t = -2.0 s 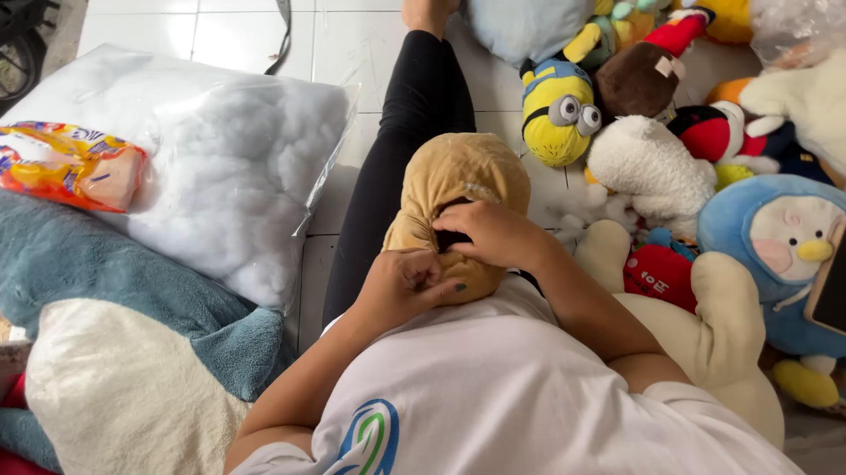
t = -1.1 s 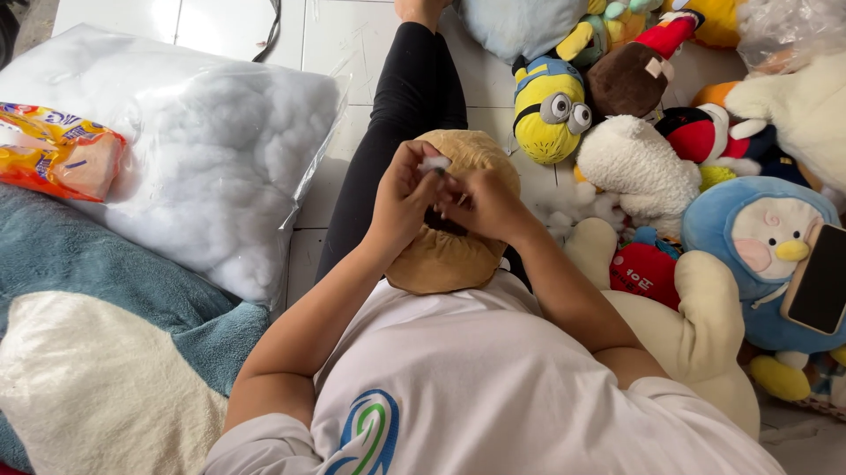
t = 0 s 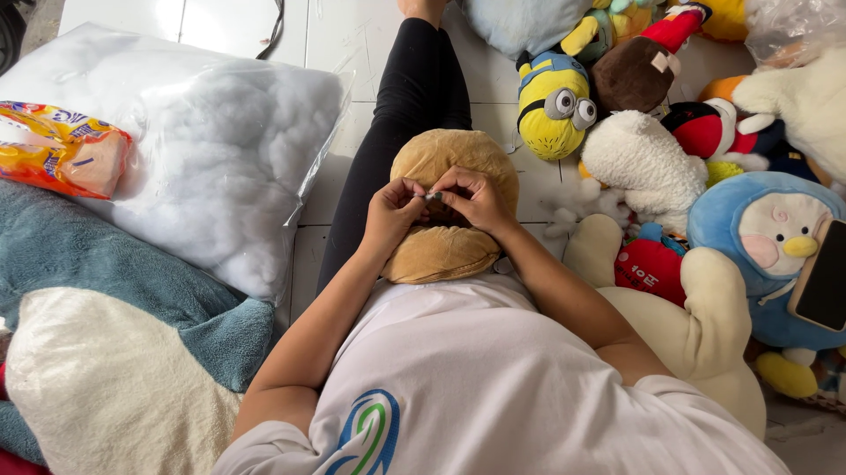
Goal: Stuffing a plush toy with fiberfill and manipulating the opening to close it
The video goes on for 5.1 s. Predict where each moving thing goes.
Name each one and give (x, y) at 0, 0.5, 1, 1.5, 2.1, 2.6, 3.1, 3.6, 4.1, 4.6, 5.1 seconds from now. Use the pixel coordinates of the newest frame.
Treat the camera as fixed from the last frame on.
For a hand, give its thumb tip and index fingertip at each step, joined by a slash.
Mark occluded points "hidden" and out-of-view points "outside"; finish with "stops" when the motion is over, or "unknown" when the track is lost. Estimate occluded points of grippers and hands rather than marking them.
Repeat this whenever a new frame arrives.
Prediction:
small tuft of white fiberfill: (431, 195) (429, 191) (435, 180) (424, 187) (427, 180) (423, 190) (423, 191) (424, 189) (422, 189) (409, 194) (426, 189)
left hand: (423, 200)/(424, 194) (413, 199)/(421, 194) (429, 195)/(432, 185) (426, 187)/(425, 178) (420, 189)/(423, 182) (425, 193)/(430, 182) (422, 195)/(409, 181) (421, 194)/(421, 191) (418, 192)/(420, 186) (417, 194)/(411, 179) (425, 192)/(428, 189)
right hand: (434, 193)/(433, 192) (440, 189)/(442, 187) (440, 177)/(443, 159) (429, 186)/(429, 182) (436, 178)/(436, 178) (430, 192)/(431, 179) (427, 191)/(425, 188) (430, 190)/(428, 190) (426, 191)/(424, 191) (425, 193)/(421, 187) (429, 190)/(432, 190)

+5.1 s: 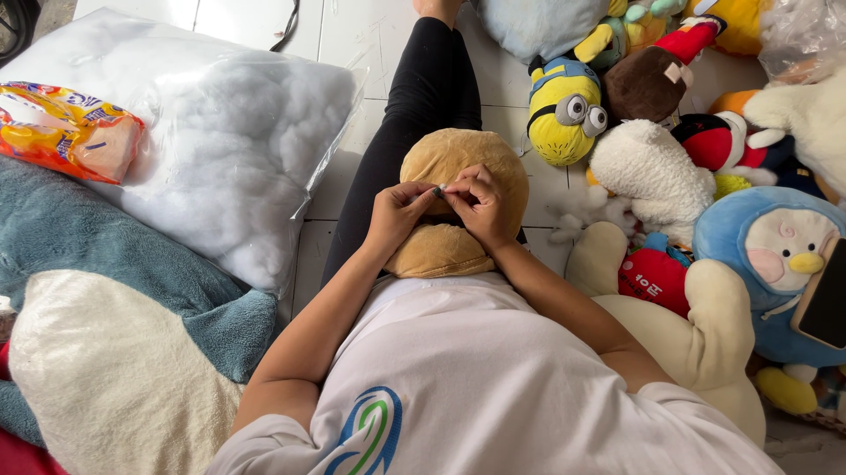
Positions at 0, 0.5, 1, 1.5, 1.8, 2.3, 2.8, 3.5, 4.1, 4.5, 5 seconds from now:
small tuft of white fiberfill: (440, 189) (423, 195) (438, 190) (438, 192) (435, 190) (436, 191) (434, 191) (433, 191) (444, 185) (436, 193) (444, 189)

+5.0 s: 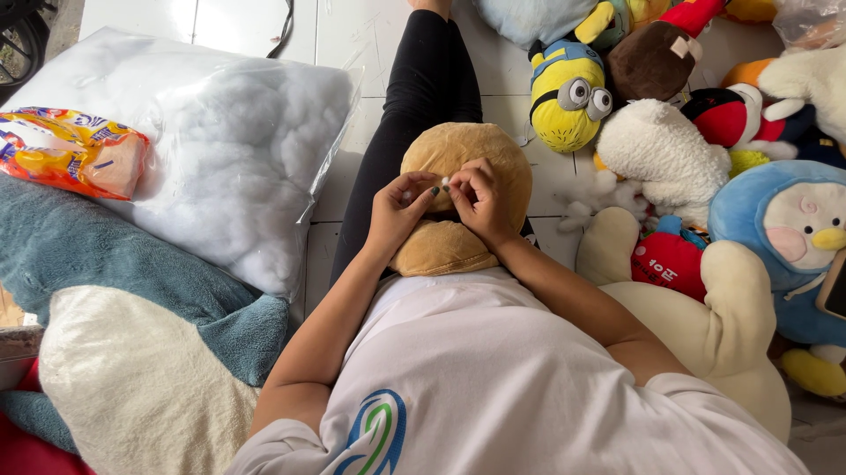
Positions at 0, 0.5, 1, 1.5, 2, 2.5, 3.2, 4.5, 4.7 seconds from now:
left hand: (434, 192)/(434, 179) (440, 195)/(445, 186) (440, 193)/(441, 190) (446, 197)/(444, 190) (443, 198)/(441, 195) stops
right hand: (449, 182)/(451, 184) (441, 189)/(443, 188) (444, 187)/(443, 187) (439, 192)/(437, 190) (439, 193)/(436, 189) (439, 193)/(439, 191) (440, 190)/(438, 188) (438, 192)/(437, 190) (435, 192)/(430, 188)

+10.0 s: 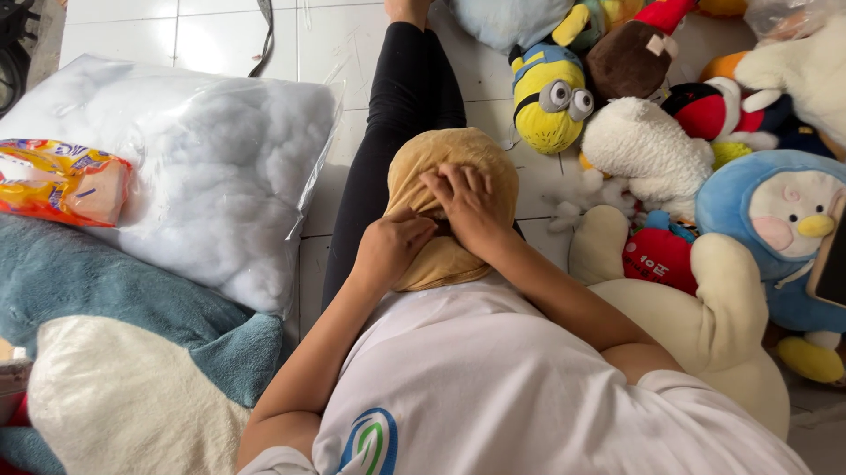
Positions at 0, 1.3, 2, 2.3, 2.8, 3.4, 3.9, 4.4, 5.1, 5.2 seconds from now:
tan plush toy: (449, 207) (450, 203) (456, 195) (458, 217) (441, 200) (450, 188) (443, 197) (445, 207) (426, 197) (433, 199)
left hand: (431, 230)/(433, 227) (407, 229)/(400, 218) (444, 275)/(434, 256) (466, 294)/(458, 291) (470, 288)/(459, 291) (472, 286)/(456, 281) (470, 289)/(467, 288) (442, 271)/(432, 268) (461, 280)/(446, 276) (454, 276)/(441, 273)
right hand: (445, 197)/(424, 174) (419, 238)/(436, 230) (476, 192)/(477, 185) (451, 249)/(472, 252) (426, 241)/(431, 232) (458, 208)/(469, 201) (414, 196)/(419, 194) (470, 241)/(483, 247) (446, 230)/(429, 221) (449, 252)/(427, 244)

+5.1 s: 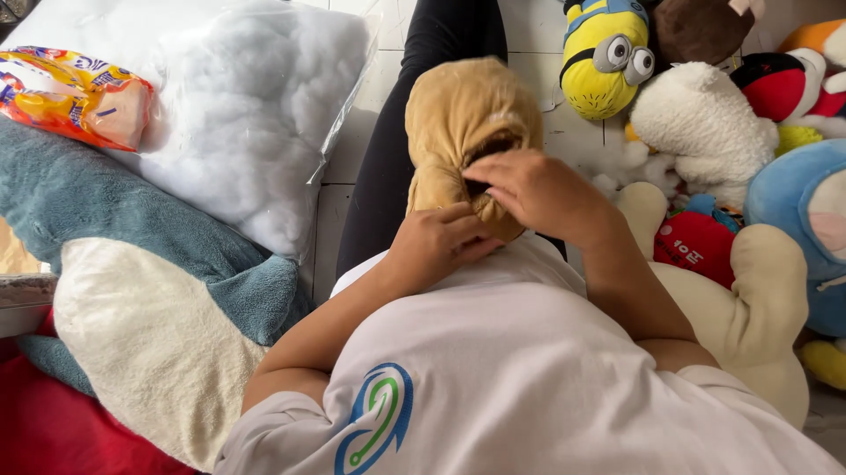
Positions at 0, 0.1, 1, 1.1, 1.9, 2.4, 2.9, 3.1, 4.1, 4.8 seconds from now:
tan plush toy: (471, 148) (479, 150) (491, 164) (490, 167) (479, 180) stops
left hand: (499, 241)/(483, 235) (492, 236)/(479, 232) (464, 159)/(461, 139) (472, 168)/(472, 152) (462, 148)/(463, 142) (466, 158)/(464, 153) (465, 159)/(466, 153) (463, 158)/(465, 151) (475, 162)/(471, 144) (467, 157)/(466, 152)
right hand: (487, 186)/(469, 175) (489, 211)/(465, 199) (512, 227)/(483, 210) (514, 235)/(473, 212) (477, 167)/(472, 142) (471, 159)/(473, 155) (480, 148)/(481, 153) (486, 138)/(484, 145) (475, 153)/(476, 154) (470, 159)/(467, 150)

